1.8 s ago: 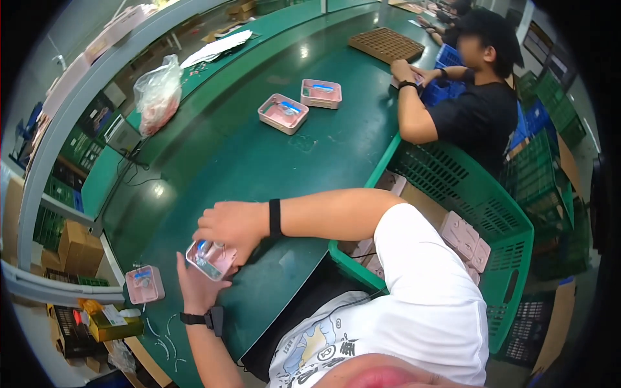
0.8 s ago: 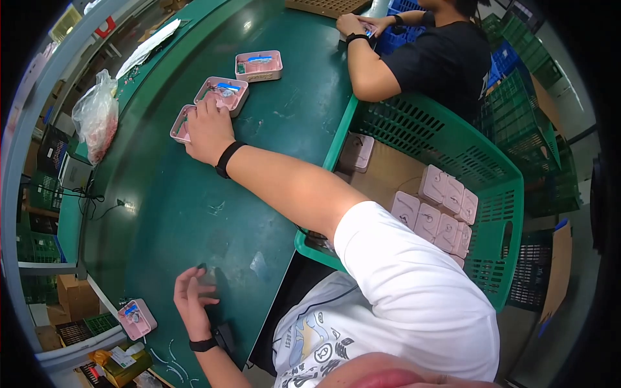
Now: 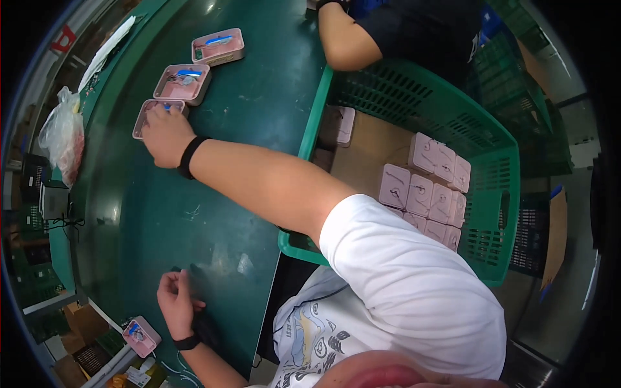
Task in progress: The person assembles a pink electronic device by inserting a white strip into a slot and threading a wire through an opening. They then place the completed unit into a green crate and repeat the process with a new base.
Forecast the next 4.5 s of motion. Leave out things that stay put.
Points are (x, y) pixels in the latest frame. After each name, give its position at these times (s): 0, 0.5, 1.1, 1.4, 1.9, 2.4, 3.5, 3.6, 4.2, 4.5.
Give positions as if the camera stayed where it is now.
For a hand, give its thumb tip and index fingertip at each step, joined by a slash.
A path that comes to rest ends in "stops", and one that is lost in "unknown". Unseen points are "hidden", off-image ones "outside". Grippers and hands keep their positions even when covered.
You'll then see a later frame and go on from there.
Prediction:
pink square device housing: (158, 118) (178, 92) stops
pink square device housing: (339, 126) (339, 126) (339, 126) (339, 126) (335, 129) (335, 161) (335, 157) (335, 156) (339, 147) (338, 146)
pink square device housing: hidden hidden (318, 215) (318, 215) (318, 215) (318, 215) (318, 215) (318, 215) (329, 192) (328, 189)
left hand: (179, 271)/(183, 282) (193, 265)/(187, 273) (192, 261)/(185, 267) (187, 264)/(180, 271) (189, 269)/(182, 277) (193, 270)/(183, 275) (198, 265)/(187, 272) (197, 266)/(187, 272) (197, 261)/(188, 267) (198, 261)/(189, 268)
right hand: (156, 153)/(150, 136) (140, 111)/(131, 100) outside (367, 137)/(376, 135) (331, 115)/(336, 120) (340, 148)/(340, 155) (323, 158)/(330, 162) (323, 158)/(332, 161) (328, 148)/(343, 144) (324, 143)/(332, 147)

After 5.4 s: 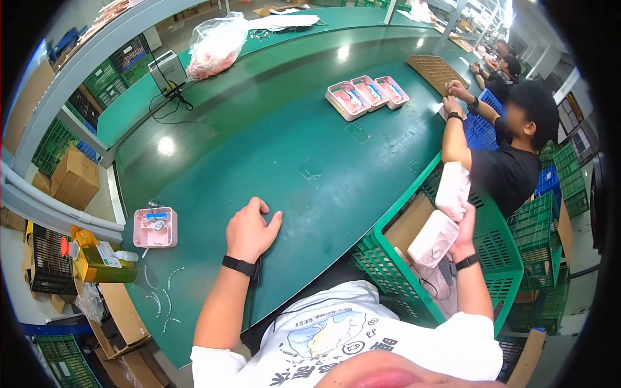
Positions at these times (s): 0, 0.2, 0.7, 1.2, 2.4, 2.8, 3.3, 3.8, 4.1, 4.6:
pink square device housing: (453, 190) (417, 154) (245, 198) (257, 208) (268, 210) (268, 209) stops
pink square device housing: (433, 240) (403, 233) (229, 280) (222, 244) (203, 228) stops
left hand: (278, 217)/(263, 213) (322, 243)/(311, 209) (223, 261)/(224, 250) (224, 236)/(207, 213) (276, 238)/(240, 194) stops
right hand: (461, 199)/(441, 195) (434, 169)/(405, 162) (249, 190)/(255, 200) (264, 201)/(273, 185) (261, 201)/(254, 192) (270, 197)/(264, 193) (268, 193)/(267, 187) (266, 193)/(268, 186) (268, 193)/(269, 186) (273, 194)/(270, 191)

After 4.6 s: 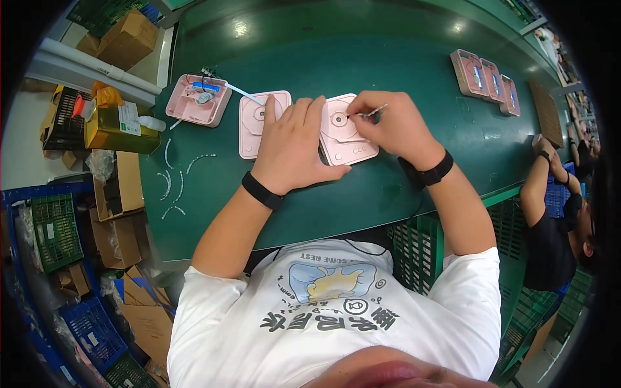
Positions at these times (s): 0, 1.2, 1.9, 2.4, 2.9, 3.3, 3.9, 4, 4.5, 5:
pink square device housing: (346, 130) (347, 133) (348, 131) (347, 131) (346, 140) (343, 135) (342, 134) (342, 133) (342, 141) (331, 146)
left hand: (339, 168)/(321, 100) (340, 167)/(321, 101) (341, 167)/(320, 100) (340, 166)/(319, 99) (351, 110)/(335, 110) (336, 99)/(330, 94) (321, 124)/(306, 122) (321, 128)/(307, 125) (338, 170)/(335, 143) (315, 172)/(325, 120)
right hand: (357, 121)/(355, 116) (353, 121)/(349, 111) (356, 114)/(350, 102) (354, 115)/(350, 101) (351, 113)/(347, 91) (346, 112)/(341, 95) (357, 120)/(342, 106) (355, 122)/(340, 110) (346, 127)/(336, 123) (332, 142)/(341, 135)

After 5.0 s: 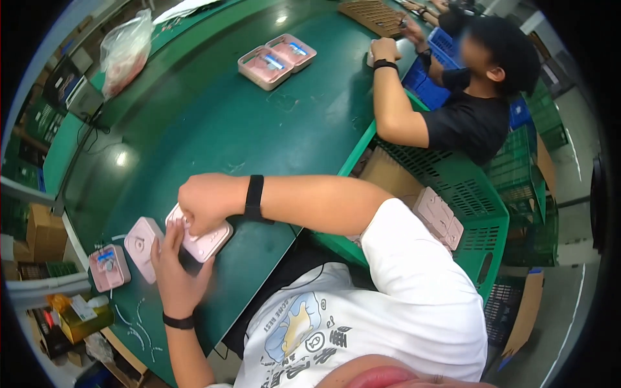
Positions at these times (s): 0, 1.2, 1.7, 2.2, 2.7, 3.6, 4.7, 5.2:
pink square device housing: (201, 233) (203, 233) (198, 233) (201, 232) (200, 223) (192, 190) (248, 85) (248, 85)
pink square device housing: (145, 248) (145, 248) (145, 248) (145, 248) (145, 248) (145, 248) (189, 232) (182, 236)
left hand: (209, 259)/(178, 223) (205, 256)/(189, 228) (202, 259)/(187, 226) (201, 232)/(196, 231) (202, 228)/(193, 224) (164, 238)/(156, 223) (219, 248)/(147, 216) (213, 250)/(140, 224)
right hand: (200, 229)/(204, 217) (198, 226)/(199, 215) (198, 223)/(194, 208) (204, 213)/(213, 203) (210, 210)/(214, 202) (180, 161)/(199, 169) (180, 219)/(173, 215) (185, 213)/(181, 208)

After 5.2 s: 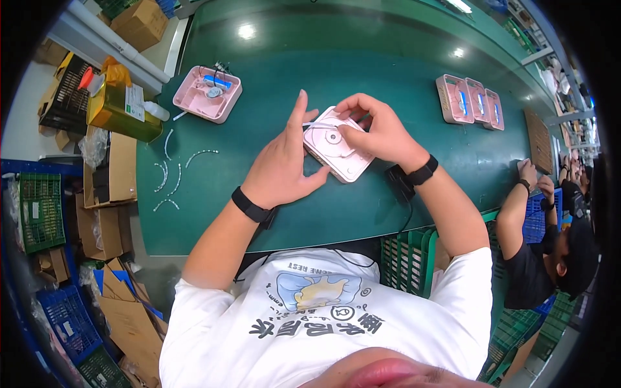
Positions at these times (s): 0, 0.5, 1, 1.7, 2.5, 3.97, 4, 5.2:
pink square device housing: (339, 145) (332, 153) (330, 148) (330, 150) (330, 151) (329, 150) (330, 150) (315, 156)
left hand: (331, 177)/(298, 93) (330, 191)/(307, 98) (332, 184)/(306, 96) (332, 185)/(316, 105) (307, 136)/(301, 130) (319, 187)/(320, 132) (319, 186)/(319, 132) (309, 167)/(313, 148)
right hand: (342, 129)/(339, 120) (340, 142)/(340, 133) (340, 139)/(343, 131) (338, 138)/(335, 118) (337, 137)/(326, 124) (338, 148)/(341, 139) (339, 148)/(341, 140) (326, 154)/(336, 140)

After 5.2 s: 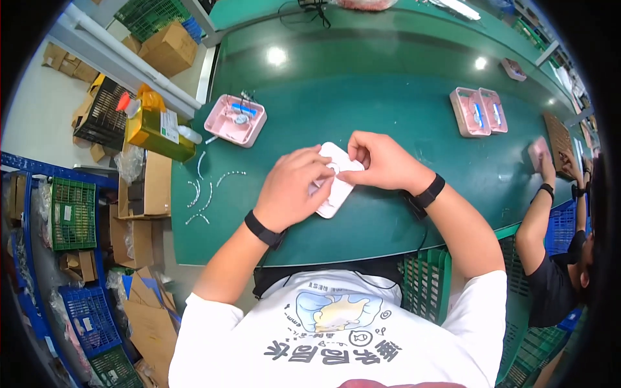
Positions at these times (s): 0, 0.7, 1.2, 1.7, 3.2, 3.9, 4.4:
pink square device housing: (333, 178) (335, 177) (333, 181) (408, 106) (470, 120) stops
pink square device housing: hidden hidden hidden hidden (454, 287) (439, 252) (434, 256)
pink square device housing: hidden hidden hidden hidden (473, 300) (473, 300) (464, 286)
left hand: (330, 188)/(332, 171) (332, 179)/(329, 171) (331, 198)/(324, 163) (312, 157)/(310, 146) (312, 179)/(311, 164) (314, 184)/(315, 167) (317, 189)/(317, 173)
right hand: (346, 176)/(355, 163) (348, 173)/(359, 165) (348, 175)/(350, 161) (415, 109)/(408, 120) (465, 269)/(470, 271) (434, 245)/(444, 251) (429, 252)/(432, 263)

